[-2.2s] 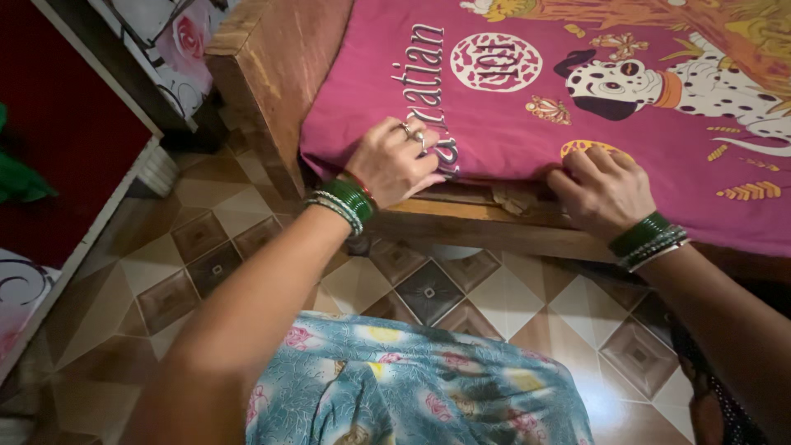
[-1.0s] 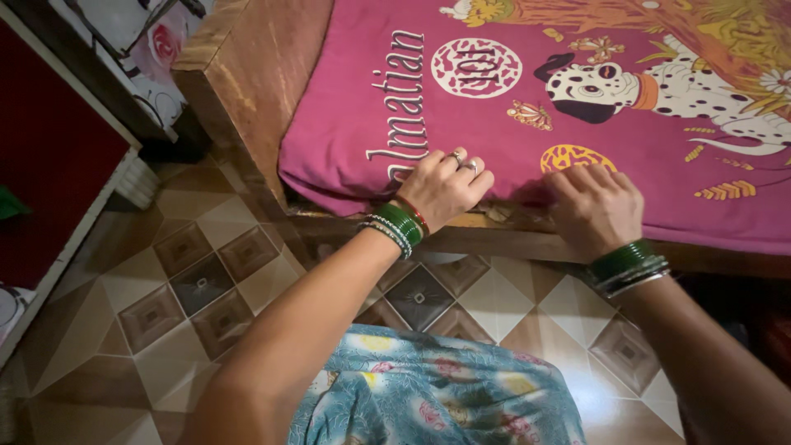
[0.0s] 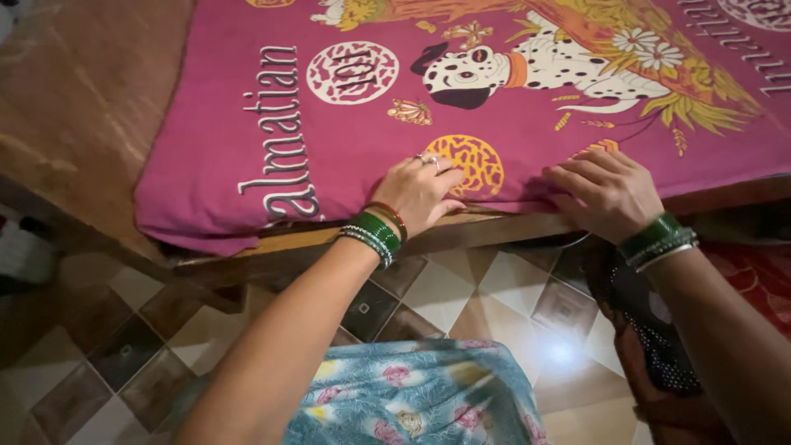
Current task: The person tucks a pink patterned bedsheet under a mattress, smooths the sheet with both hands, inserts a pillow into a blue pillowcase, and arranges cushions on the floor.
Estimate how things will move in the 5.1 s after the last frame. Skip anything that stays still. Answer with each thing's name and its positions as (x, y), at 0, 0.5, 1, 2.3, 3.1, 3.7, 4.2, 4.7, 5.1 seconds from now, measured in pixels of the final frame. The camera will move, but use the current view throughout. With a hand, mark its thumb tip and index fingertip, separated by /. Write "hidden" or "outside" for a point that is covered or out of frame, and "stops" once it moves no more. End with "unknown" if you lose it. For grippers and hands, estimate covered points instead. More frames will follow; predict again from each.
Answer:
pink dalmatian-print bedsheet: (457, 105) (454, 108) (456, 110) (400, 113) (281, 128) (269, 126) (286, 120) (274, 115) (278, 107)
left hand: (459, 207)/(455, 182) (464, 201)/(465, 181) (492, 209)/(483, 184) (306, 227)/(313, 220) (129, 273)/(137, 263) (167, 268)/(147, 253) (218, 237)/(184, 209) (136, 240)/(153, 229) (148, 249)/(106, 218)
right hand: (556, 194)/(547, 170) (551, 201)/(536, 184) (547, 177)/(545, 163) (419, 207)/(405, 184) (213, 247)/(174, 227) (180, 202)/(163, 186) (196, 184)/(181, 158) (183, 223)/(156, 209) (181, 217)/(155, 217)

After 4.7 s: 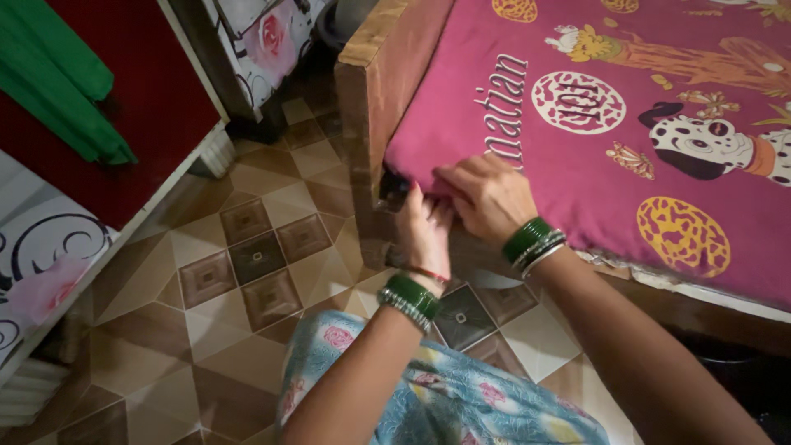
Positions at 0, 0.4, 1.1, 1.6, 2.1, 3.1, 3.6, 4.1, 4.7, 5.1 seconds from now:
pink dalmatian-print bedsheet: (612, 136) (612, 130) (620, 135) (639, 133) (648, 136) (751, 164) (772, 177) outside outside (787, 187)
left hand: (410, 189)/(429, 187) (406, 200)/(387, 160) (396, 215)/(386, 180) (420, 152)/(420, 126) (459, 177)/(448, 135) (593, 199)/(588, 154) (672, 249)/(670, 201) outside outside outside
right hand: (455, 192)/(441, 171) (458, 187)/(436, 177) (397, 205)/(400, 161) (442, 189)/(448, 150) (519, 220)/(500, 207) (562, 284)/(547, 249) outside outside outside outside

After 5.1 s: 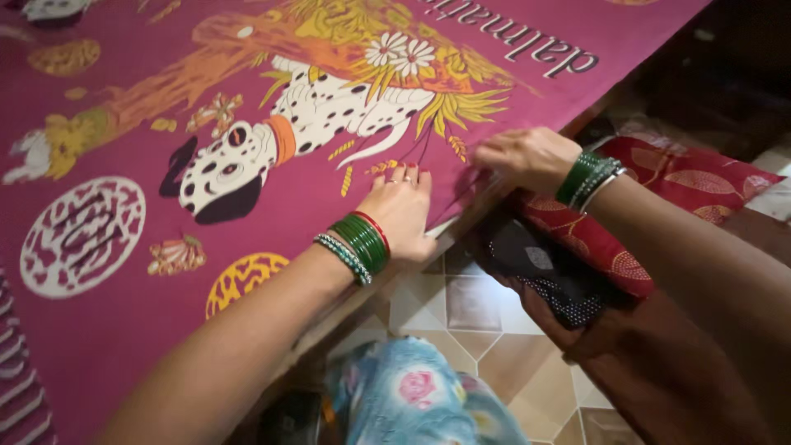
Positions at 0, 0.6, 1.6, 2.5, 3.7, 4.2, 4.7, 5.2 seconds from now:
pink dalmatian-print bedsheet: (260, 161) (273, 142) (319, 125) (304, 121) (28, 283) (50, 277) (56, 312) (37, 335)
left hand: (425, 235)/(415, 177) (434, 206)/(421, 182) (468, 205)/(470, 141) (460, 218)/(464, 158) outside/(255, 346) outside/(254, 404) outside/(268, 414) outside/(280, 417)
right hand: (492, 175)/(476, 159) (483, 187)/(474, 172) (496, 193)/(485, 175) (527, 168)/(526, 151) (327, 363)/(330, 348) (349, 385)/(356, 368) (326, 376)/(350, 385) (312, 375)/(341, 404)

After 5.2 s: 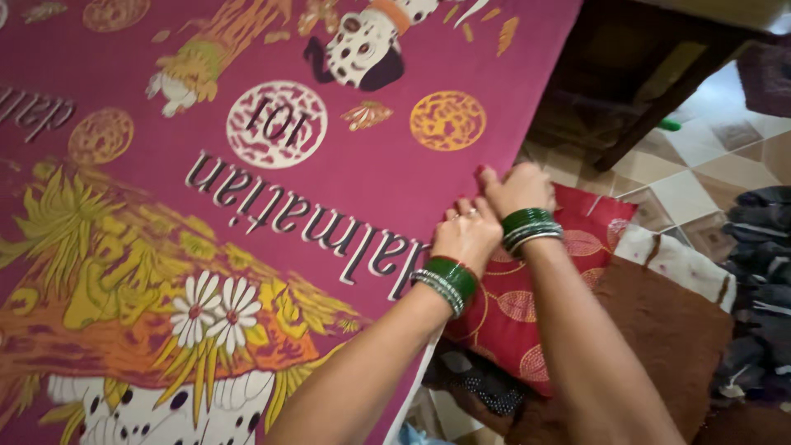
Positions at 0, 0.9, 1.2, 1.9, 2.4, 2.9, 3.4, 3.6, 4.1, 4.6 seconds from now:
pink dalmatian-print bedsheet: (247, 204) (263, 230) (260, 242) (274, 255) (283, 244) (303, 224) (311, 219) (308, 216) (313, 147) (340, 76)
left hand: (475, 226)/(471, 201) (479, 233)/(480, 187) (485, 240)/(480, 189) (494, 239)/(495, 175) (501, 189)/(496, 141) (508, 194)/(501, 142) (509, 193)/(498, 143) (508, 196)/(497, 144) (509, 123)/(504, 93) (526, 113)/(523, 73)
right hand: (482, 168)/(503, 188) (509, 167)/(519, 166) (506, 177)/(526, 166) (533, 180)/(530, 164) (525, 181)/(532, 167) (548, 124)/(560, 118) (558, 122)/(561, 107) (549, 119)/(559, 105) (539, 119)/(541, 112) (576, 79)/(576, 71)

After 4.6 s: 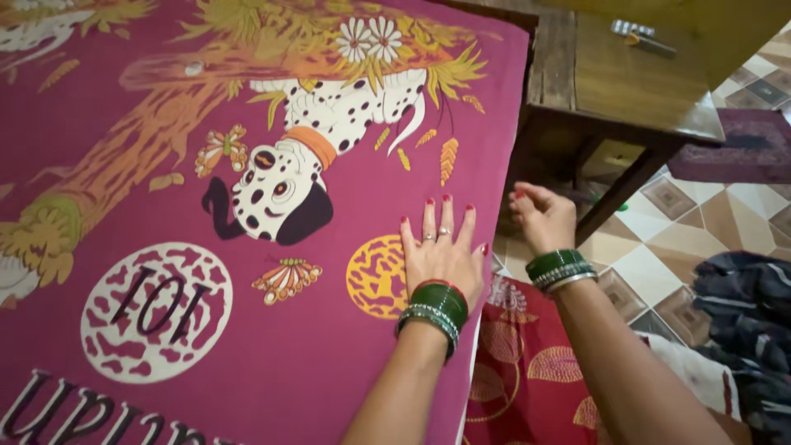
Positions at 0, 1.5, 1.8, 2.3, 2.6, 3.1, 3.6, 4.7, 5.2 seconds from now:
pink dalmatian-print bedsheet: (253, 216) (248, 214) (245, 207) (236, 192) (239, 202) (241, 219) (238, 225) (236, 222) (227, 234)
left hand: (481, 249)/(469, 204) (479, 248)/(459, 209) (484, 242)/(466, 197) (479, 246)/(459, 201) (482, 241)/(463, 196) (491, 234)/(470, 192) (488, 238)/(462, 191) (392, 203)/(333, 172) (393, 205)/(333, 173)
right hand: (518, 196)/(516, 186) (427, 193)/(405, 173) (452, 125)/(466, 89) (439, 89)/(452, 80) (451, 70)/(466, 59) (248, 202)/(234, 155) (397, 71)/(411, 56) (481, 58)/(518, 48) (362, 118)/(369, 90)

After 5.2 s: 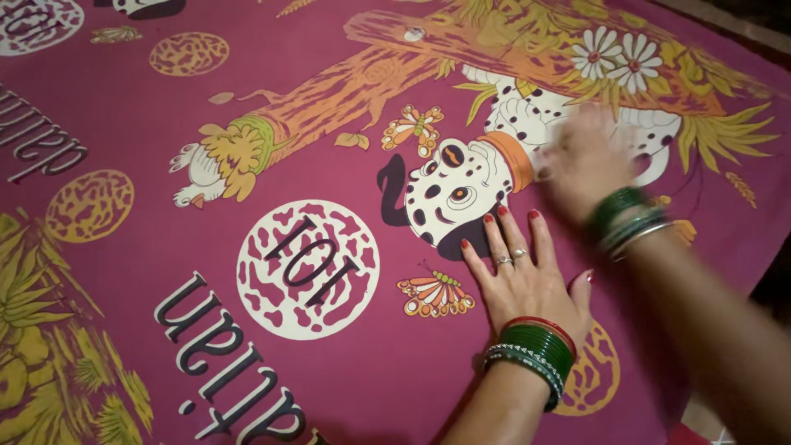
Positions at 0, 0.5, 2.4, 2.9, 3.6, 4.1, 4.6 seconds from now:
pink dalmatian-print bedsheet: (383, 222) (349, 250) (226, 300) (153, 303) (101, 429) (232, 355) (441, 229)
left hand: (586, 278)/(529, 211) (587, 280)/(520, 212) (307, 235)/(299, 201) (241, 242)/(206, 185) (276, 385)/(246, 303) outside/(496, 386) (420, 366)/(384, 298)
right hand: (570, 155)/(594, 126) (630, 163)/(654, 137) (556, 209)/(577, 191) unknown

